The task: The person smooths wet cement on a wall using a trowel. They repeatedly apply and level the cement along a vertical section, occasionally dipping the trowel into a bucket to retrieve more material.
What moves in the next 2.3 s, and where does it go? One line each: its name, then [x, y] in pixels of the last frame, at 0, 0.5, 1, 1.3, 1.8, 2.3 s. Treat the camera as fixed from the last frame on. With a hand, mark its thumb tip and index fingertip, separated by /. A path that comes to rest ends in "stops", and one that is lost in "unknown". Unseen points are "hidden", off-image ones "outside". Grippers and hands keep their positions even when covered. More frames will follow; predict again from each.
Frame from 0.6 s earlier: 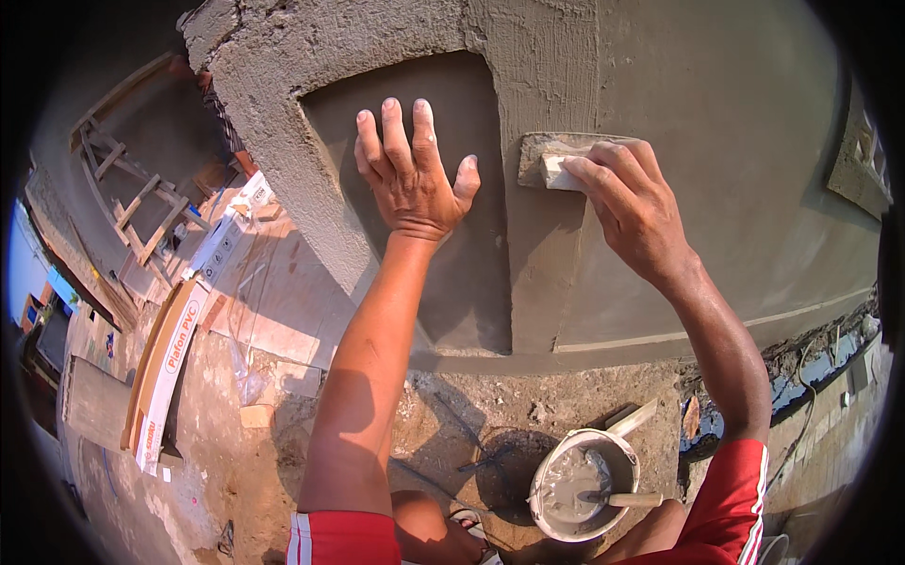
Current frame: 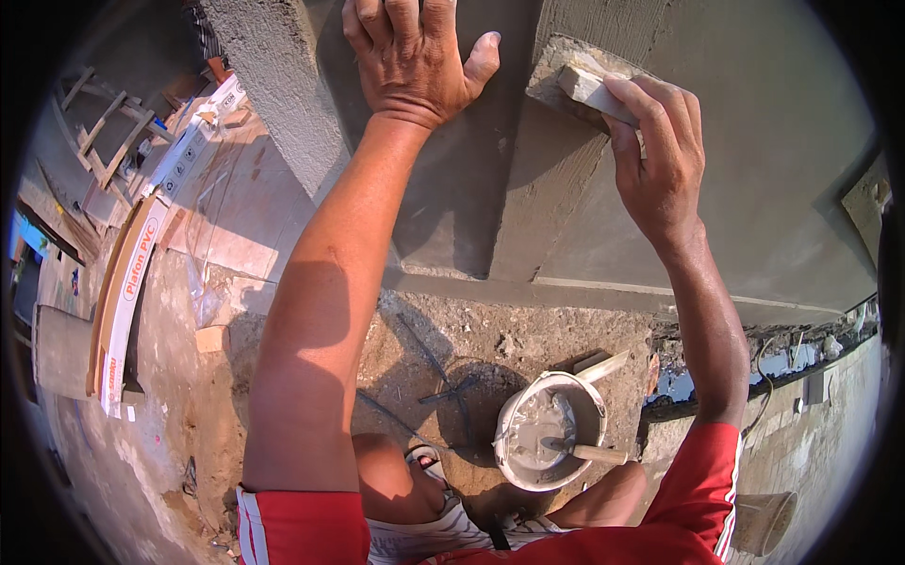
small cement-coated float trowel: [588, 88] [510, 316] [528, 309] [523, 290] [572, 275] [512, 303]
right hand: [613, 124]/[605, 93] [527, 327]/[519, 313] [527, 309]/[528, 308] [522, 293]/[525, 292] [567, 287]/[577, 273] [513, 306]/[512, 305]

